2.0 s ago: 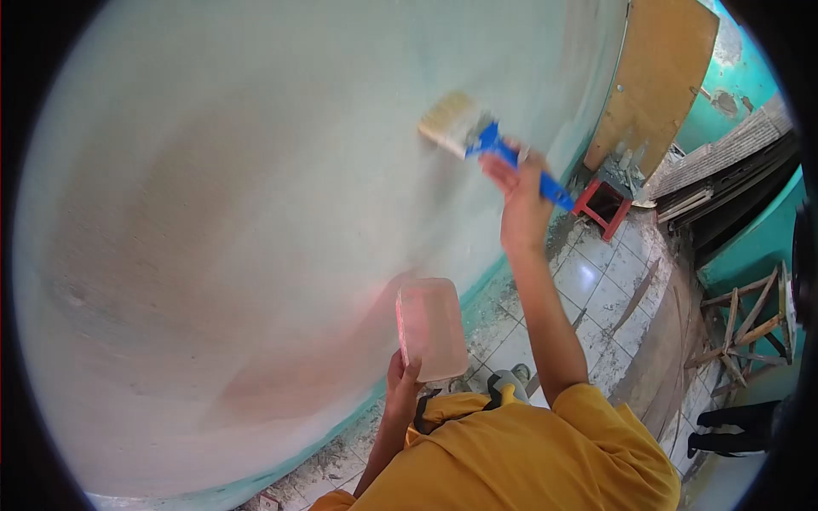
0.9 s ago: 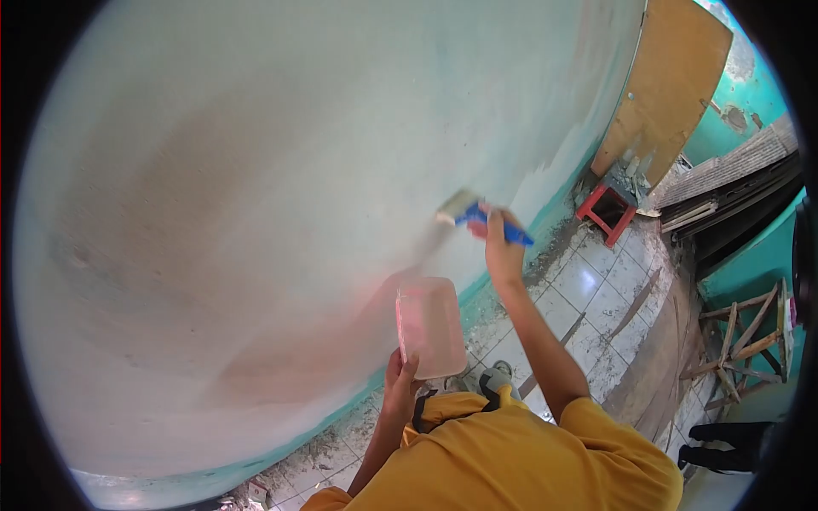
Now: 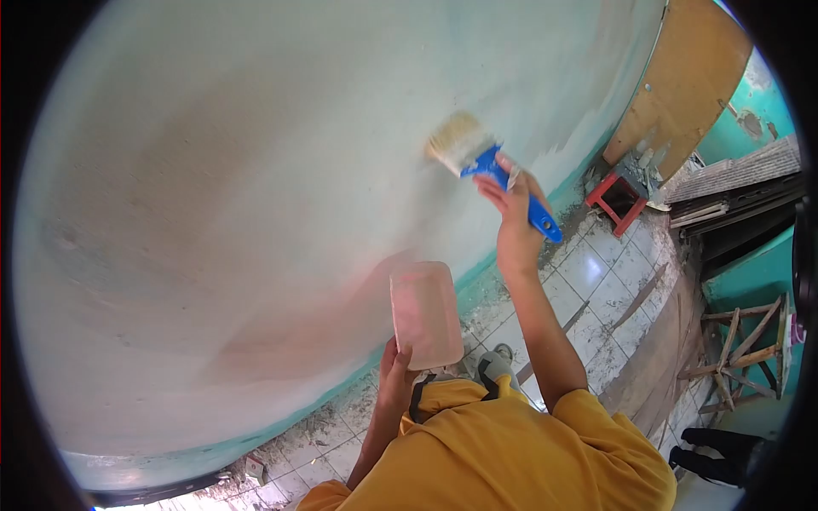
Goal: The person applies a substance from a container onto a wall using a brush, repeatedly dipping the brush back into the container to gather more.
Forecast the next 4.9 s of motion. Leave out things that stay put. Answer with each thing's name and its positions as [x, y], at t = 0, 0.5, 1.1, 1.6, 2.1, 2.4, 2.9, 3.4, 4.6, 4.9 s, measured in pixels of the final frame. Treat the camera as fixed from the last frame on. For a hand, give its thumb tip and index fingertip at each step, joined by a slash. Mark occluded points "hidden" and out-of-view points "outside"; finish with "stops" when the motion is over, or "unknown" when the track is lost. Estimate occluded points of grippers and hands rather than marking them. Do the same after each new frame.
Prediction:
blue-handled paintbrush: [486, 165] [476, 250] [476, 258] [482, 214] [509, 179] [491, 239] [498, 216] [526, 152] [511, 181] [505, 185]
pink plastic container: [426, 316] [426, 317] [423, 316] [425, 316] [433, 314] [440, 316] [446, 321] [465, 327] [466, 340] [465, 337]
left hand: [406, 344]/[410, 330] [405, 347]/[409, 332] [403, 347]/[405, 330] [404, 347]/[406, 329] [411, 343]/[415, 327] [418, 345]/[421, 330] [427, 351]/[428, 335] [450, 363]/[449, 343] [457, 376]/[451, 358] [456, 374]/[450, 356]
right hand: [515, 171]/[495, 159] [486, 249]/[478, 242] [487, 256]/[478, 251] [502, 223]/[492, 212] [534, 192]/[518, 184] [503, 239]/[495, 237] [511, 220]/[504, 215] [552, 162]/[536, 154] [529, 176]/[516, 174] [528, 186]/[515, 181]

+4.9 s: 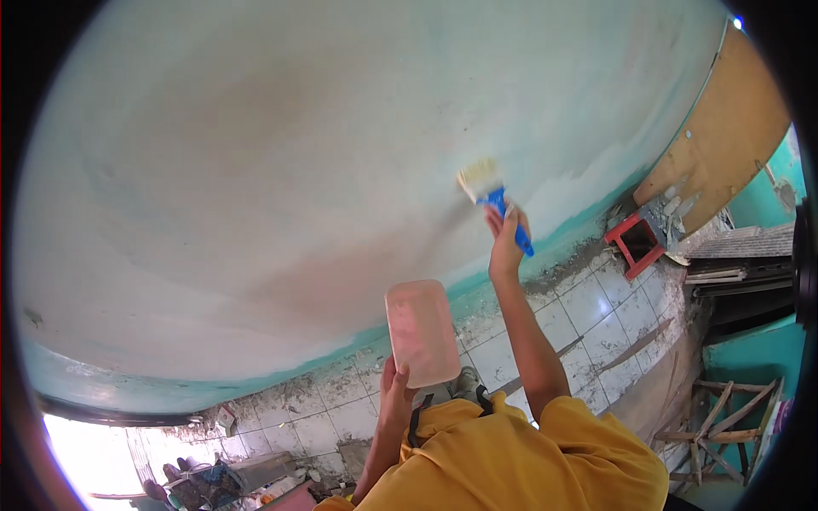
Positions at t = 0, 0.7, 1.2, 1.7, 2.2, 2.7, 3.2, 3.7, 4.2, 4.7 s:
blue-handled paintbrush: [493, 201] [480, 181] [452, 125] [449, 236] [443, 248] [422, 207] [430, 265] [357, 340] [368, 338] [402, 343]
pink plastic container: [422, 333] [394, 323] [359, 333] [344, 337] [343, 339] [339, 338] [340, 331] [338, 337] [342, 340] [353, 338]
left hand: [402, 364]/[406, 348] [367, 352]/[379, 335] [331, 358]/[347, 342] [317, 358]/[333, 343] [314, 359]/[333, 343] [309, 359]/[329, 345] [311, 353]/[329, 337] [326, 363]/[327, 340] [328, 363]/[333, 344] [334, 360]/[340, 345]
right hand: [514, 206]/[505, 199] [506, 192]/[494, 181] [479, 143]/[467, 129] [463, 234]/[459, 229] [456, 252]/[452, 244] [444, 221]/[439, 204] [448, 268]/[440, 261] [365, 326]/[373, 341] [375, 326]/[381, 333] [422, 337]/[413, 341]

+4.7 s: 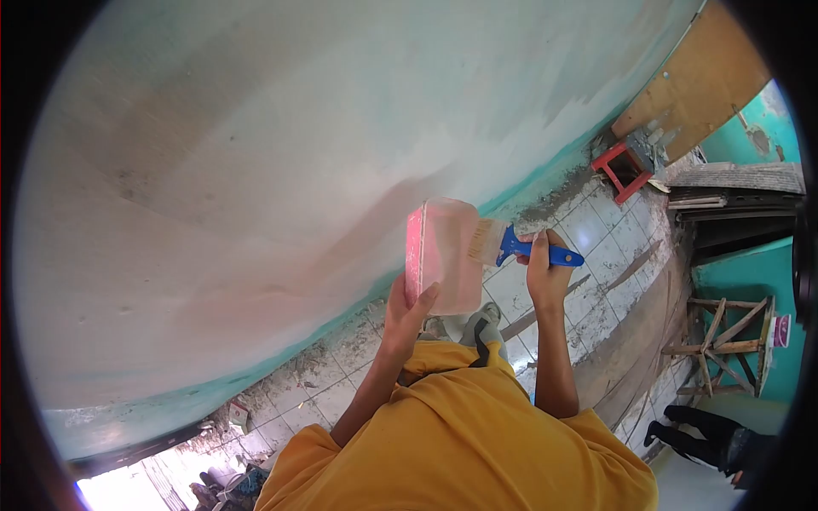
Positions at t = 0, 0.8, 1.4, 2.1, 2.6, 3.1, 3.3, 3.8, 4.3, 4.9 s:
blue-handled paintbrush: [514, 245] [533, 206] [492, 181] [494, 178] [520, 111] [521, 119] [517, 117] [519, 93] [493, 161] [478, 188]
pink plastic container: [444, 257] [440, 264] [422, 276] [420, 278] [417, 278] [424, 280] [428, 279] [426, 276] [417, 281] [423, 287]
left hand: [432, 286]/[420, 272] [426, 295]/[416, 278] [401, 306]/[401, 290] [398, 307]/[400, 291] [394, 311]/[395, 292] [403, 311]/[401, 291] [406, 313]/[405, 292] [403, 309]/[407, 290] [402, 318]/[402, 296] [417, 332]/[407, 303]
right hand: [540, 232]/[523, 241] [564, 202]/[544, 204] [510, 183]/[497, 179] [514, 176]/[500, 172] [550, 128]/[531, 118] [545, 122]/[527, 117] [545, 135]/[528, 122] [551, 99]/[529, 91] [511, 157]/[497, 152] [490, 185]/[479, 180]

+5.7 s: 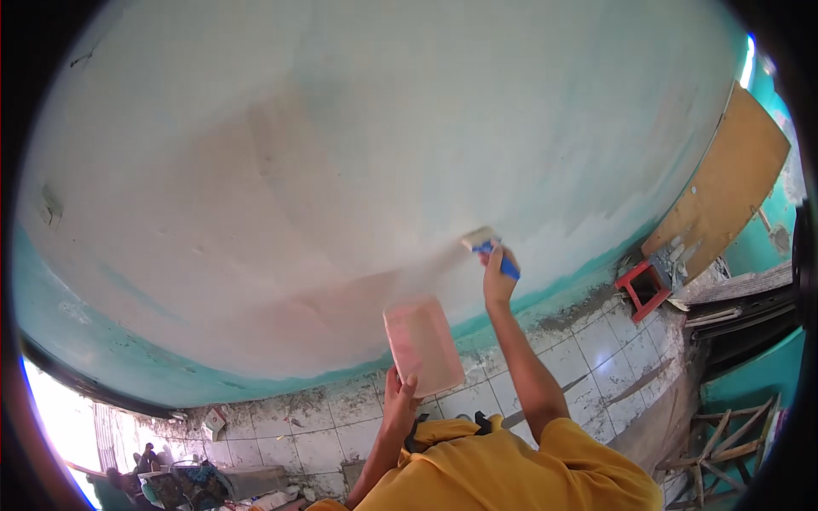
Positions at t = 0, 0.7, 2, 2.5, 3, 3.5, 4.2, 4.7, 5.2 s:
blue-handled paintbrush: [489, 249] [484, 269] [407, 341] [422, 340] [441, 332] [469, 304] [482, 277] [479, 271] [486, 217]
pink plastic container: [423, 346] [379, 327] [381, 333] [386, 338] [389, 339] [376, 342] [374, 344] [382, 344] [388, 344]
left hand: [411, 377]/[407, 359] [355, 351]/[361, 335] [366, 355]/[365, 332] [369, 355]/[371, 338] [371, 359]/[372, 338] [356, 360]/[359, 341] [352, 361]/[356, 351] [362, 361]/[364, 354] [369, 361]/[371, 353]
right hand: [498, 244]/[490, 242] [503, 262]/[490, 260] [418, 324]/[417, 338] [437, 325]/[433, 338] [460, 317]/[452, 329] [487, 303]/[479, 305] [495, 275]/[491, 273] [490, 273]/[488, 265] [502, 220]/[496, 214]

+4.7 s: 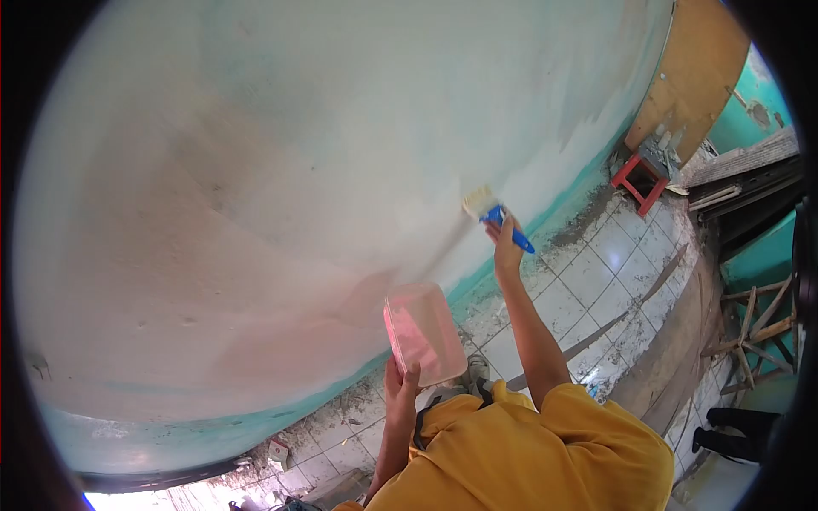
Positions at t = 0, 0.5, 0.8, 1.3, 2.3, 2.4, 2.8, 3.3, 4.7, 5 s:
blue-handled paintbrush: [495, 216] [497, 159] [489, 225] [481, 225] [465, 170] [467, 169] [465, 214] [466, 247] [453, 241] [445, 199]
pink plastic container: [424, 333] [432, 332] [428, 333] [423, 331] [421, 335] [421, 334] [407, 337] [390, 345] stops
left hand: [412, 362]/[408, 349] [421, 360]/[416, 346] [417, 360]/[412, 348] [414, 359]/[410, 347] [409, 364]/[406, 351] [409, 364]/[407, 351] [395, 365]/[396, 351] [375, 370]/[377, 355] [366, 369]/[371, 351] [368, 368]/[373, 348]
right hand: [509, 215]/[501, 207] [519, 158]/[504, 152] [500, 218]/[493, 215] [495, 221]/[489, 213] [487, 170]/[480, 151] [492, 174]/[486, 153] [478, 208]/[475, 199] [478, 243]/[473, 237] [464, 236]/[460, 231] [465, 206]/[457, 190]

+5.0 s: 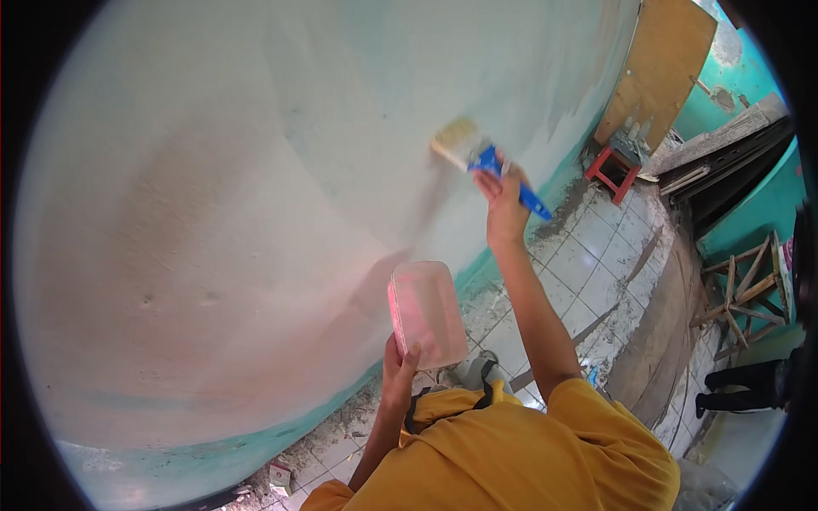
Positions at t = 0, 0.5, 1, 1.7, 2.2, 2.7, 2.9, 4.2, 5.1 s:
blue-handled paintbrush: [486, 162] [487, 229] [464, 304] [484, 284] [497, 209] [475, 219] [484, 141] [459, 145] [453, 225]
pink plastic container: [427, 314] [424, 308] [431, 312] [435, 324] [428, 330] [426, 332] [430, 329] [421, 322] [418, 327]
left hand: [413, 344]/[408, 328] [419, 339]/[403, 320] [437, 346]/[408, 321] [439, 356]/[415, 334] [428, 359]/[411, 339] [420, 360]/[407, 344] [422, 357]/[412, 340] [412, 350]/[404, 334] [407, 356]/[401, 340]
right hand: [507, 166]/[494, 156] [509, 219]/[495, 218] [462, 285]/[475, 300] [489, 262]/[500, 278] [521, 205]/[506, 200] [491, 212]/[480, 215] [511, 133]/[491, 137] [482, 131]/[470, 138] [471, 224]/[461, 214]

